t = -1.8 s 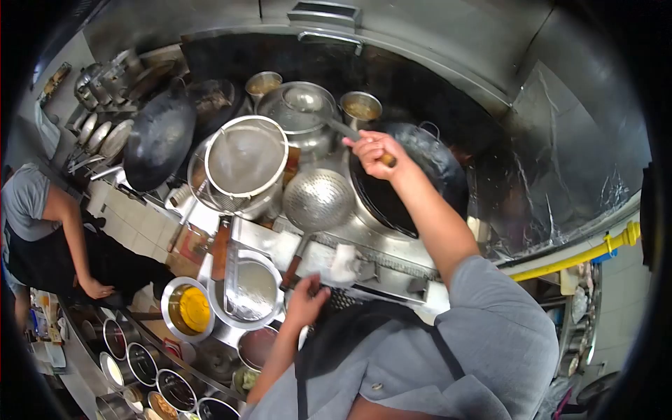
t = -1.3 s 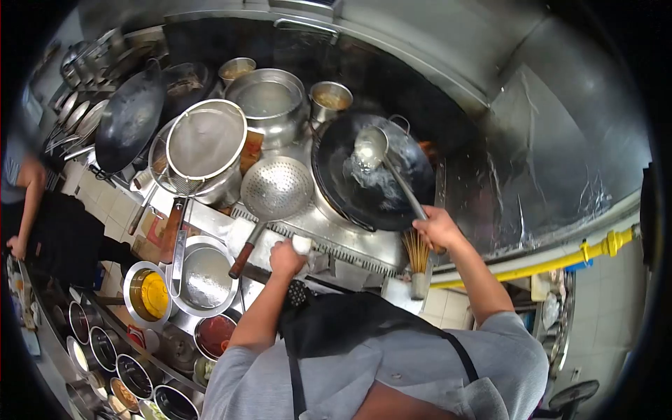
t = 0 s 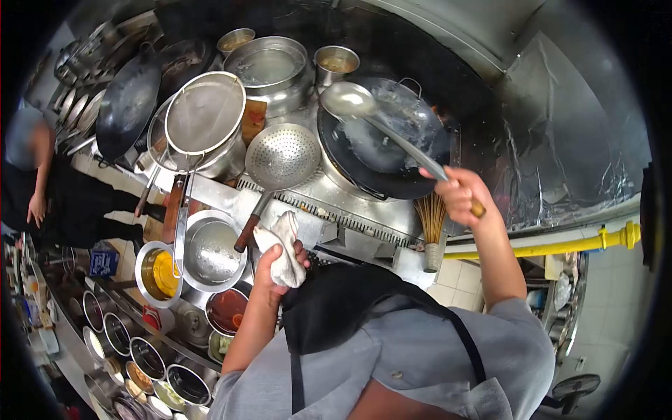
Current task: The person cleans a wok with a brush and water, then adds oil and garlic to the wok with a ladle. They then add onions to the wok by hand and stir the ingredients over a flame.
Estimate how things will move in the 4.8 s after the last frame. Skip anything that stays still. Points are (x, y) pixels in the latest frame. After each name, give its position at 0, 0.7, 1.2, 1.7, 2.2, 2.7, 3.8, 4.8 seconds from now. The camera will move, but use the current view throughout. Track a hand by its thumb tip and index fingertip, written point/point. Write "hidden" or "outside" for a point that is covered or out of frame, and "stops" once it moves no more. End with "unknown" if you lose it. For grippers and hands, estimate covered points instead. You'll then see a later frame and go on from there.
long metal ladle with wooden grip: (391, 133) (280, 69) (322, 96) (375, 163) (288, 170) (340, 238) stops
folded white cloth: (281, 250) (236, 234) (267, 212) (284, 221) (244, 240) (286, 234) (372, 192) (371, 192)
bamboo wok brush: (432, 229) (432, 229) (432, 229) (432, 229) (432, 229) (435, 227) (369, 118) (415, 137)
left hand: (274, 249)/(292, 234) (237, 221)/(257, 215) (261, 195)/(274, 203) (284, 209)/(289, 216) (239, 232)/(250, 234) (280, 236)/(285, 203) (369, 182)/(366, 191) (373, 183)/(374, 189)
right hand: (446, 168)/(426, 170) (295, 90)/(298, 94) (339, 118)/(343, 124) (365, 189)/(363, 168) (279, 230)/(291, 203) (430, 252)/(444, 246) (386, 138)/(386, 126) (429, 147)/(421, 138)

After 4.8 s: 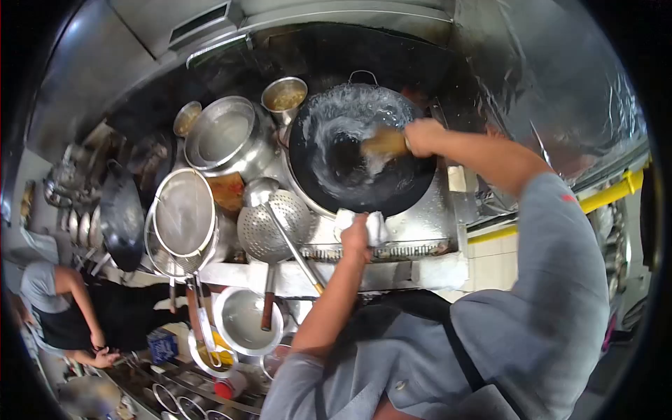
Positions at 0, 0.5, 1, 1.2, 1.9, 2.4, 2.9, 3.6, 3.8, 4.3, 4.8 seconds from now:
folded white cloth: (363, 225) (322, 248) (317, 253) (322, 248) (318, 278) (350, 229) (354, 229) (297, 277) (291, 279) (310, 273) (310, 277)
bamboo wok brush: (388, 143) (433, 193) (438, 127) (439, 136) (455, 167) (420, 25) (420, 78) (328, 180) (421, 85) (416, 82) (324, 172)
black wok with loop handles: (362, 150) (350, 171) (359, 173) (365, 172) (376, 170) (364, 155) stops
left hand: (362, 214)/(367, 218) (324, 242)/(323, 246) (316, 247)/(315, 251) (322, 243)/(318, 245) (333, 280)/(319, 265) (348, 222)/(350, 225) (356, 220)/(358, 220) (310, 277)/(296, 282) (303, 283)/(287, 284) (321, 271)/(287, 262) (311, 291)/(295, 277)
right hand: (405, 151)/(394, 144) (462, 212)/(449, 191) (463, 153)/(459, 134) (460, 160)/(459, 145) (461, 203)/(468, 185) (428, 68)/(440, 49) (420, 129)/(425, 127) (371, 197)/(363, 177) (417, 129)/(424, 117) (405, 129)/(412, 118) (364, 190)/(357, 173)

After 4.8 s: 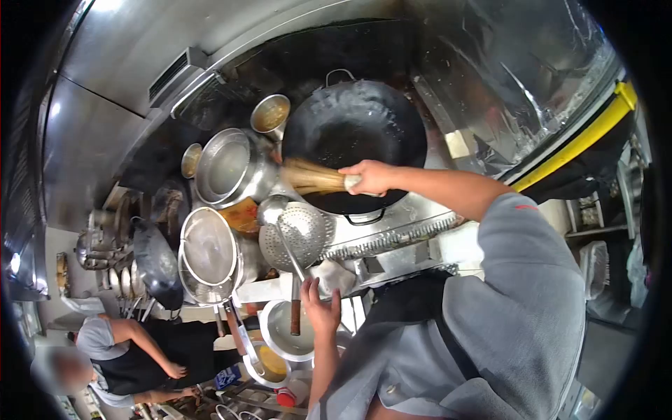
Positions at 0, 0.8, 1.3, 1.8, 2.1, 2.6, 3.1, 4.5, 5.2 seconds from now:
bamboo wok brush: (318, 178) (384, 81) (371, 88) (428, 58) (449, 197) (451, 215) stops
left hand: (333, 291)/(315, 281) (336, 294)/(325, 284) (338, 298)/(329, 285) (310, 301)/(302, 293) (322, 303)/(318, 294) (377, 345)/(372, 339) (437, 374)/(428, 369) unknown
right hand: (358, 185)/(349, 170) (401, 125)/(402, 118) (383, 131)/(387, 125) (438, 100)/(449, 83) (453, 232)/(466, 210) (445, 286)/(431, 274) (437, 286)/(432, 267) (441, 361)/(431, 357) (437, 329)/(432, 331)

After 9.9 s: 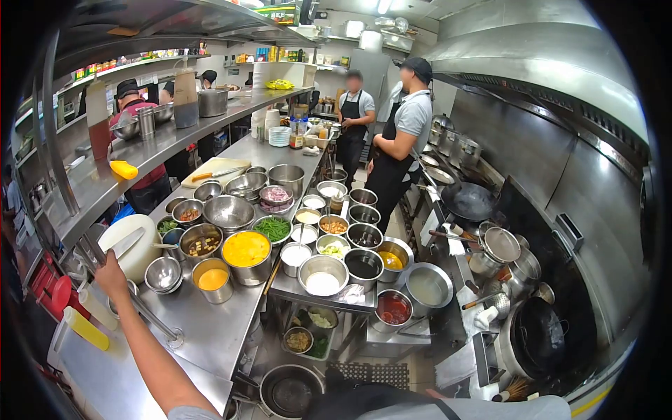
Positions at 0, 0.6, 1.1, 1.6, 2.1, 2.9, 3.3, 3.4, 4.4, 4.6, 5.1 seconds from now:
long metal ladle with wooden grip: (487, 297) (487, 297) (487, 297) (487, 297) (487, 297) (487, 297) (507, 289) (509, 293) (428, 278) (411, 267) (418, 260)
left hand: (109, 249)/(111, 260) (108, 250)/(113, 261) (106, 249)/(104, 245) (112, 282)/(105, 274) (358, 402)/(357, 394) (414, 389)/(403, 382) (402, 377)/(392, 370) (405, 375)/(394, 368) (401, 394)/(397, 388) (334, 409)/(322, 405) (324, 401)/(317, 394)
right hand: (419, 412)/(417, 392) (420, 408)/(417, 388) (425, 411)/(420, 391) (432, 418)/(436, 399) (448, 405)/(459, 403) (447, 331)/(444, 335) (500, 285)/(499, 291) (502, 291)/(501, 297) (438, 301)/(439, 303) (414, 278)/(416, 281) (428, 265)/(427, 268)

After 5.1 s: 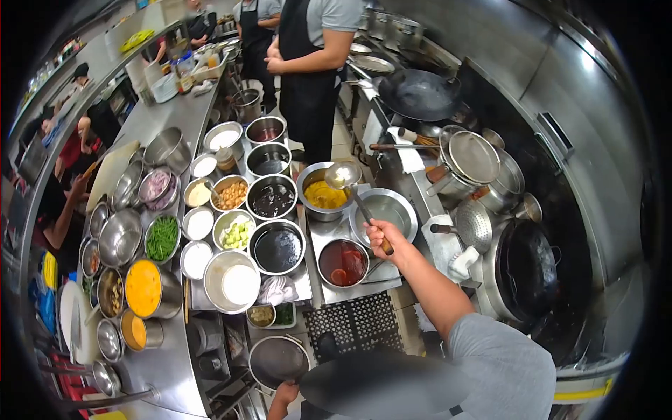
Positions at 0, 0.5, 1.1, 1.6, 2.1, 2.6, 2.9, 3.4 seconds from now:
long metal ladle with wooden grip: (359, 203) (463, 247) (546, 289) (517, 271) (352, 206) (352, 202) (348, 206) (353, 205)
left hand: (303, 388)/(296, 379) (359, 352)/(353, 344) (432, 368)/(437, 364) (346, 362)/(339, 355) (309, 393)/(309, 391) (298, 394)/(296, 394) (295, 385)/(295, 388) (292, 387)/(291, 386)
right hand: (371, 219)/(370, 224) (495, 287)/(484, 285) (533, 324)/(535, 323) (533, 320)/(524, 311) (364, 236)/(368, 240) (362, 221)/(369, 226) (354, 233)/(356, 240) (357, 226)/(361, 231)

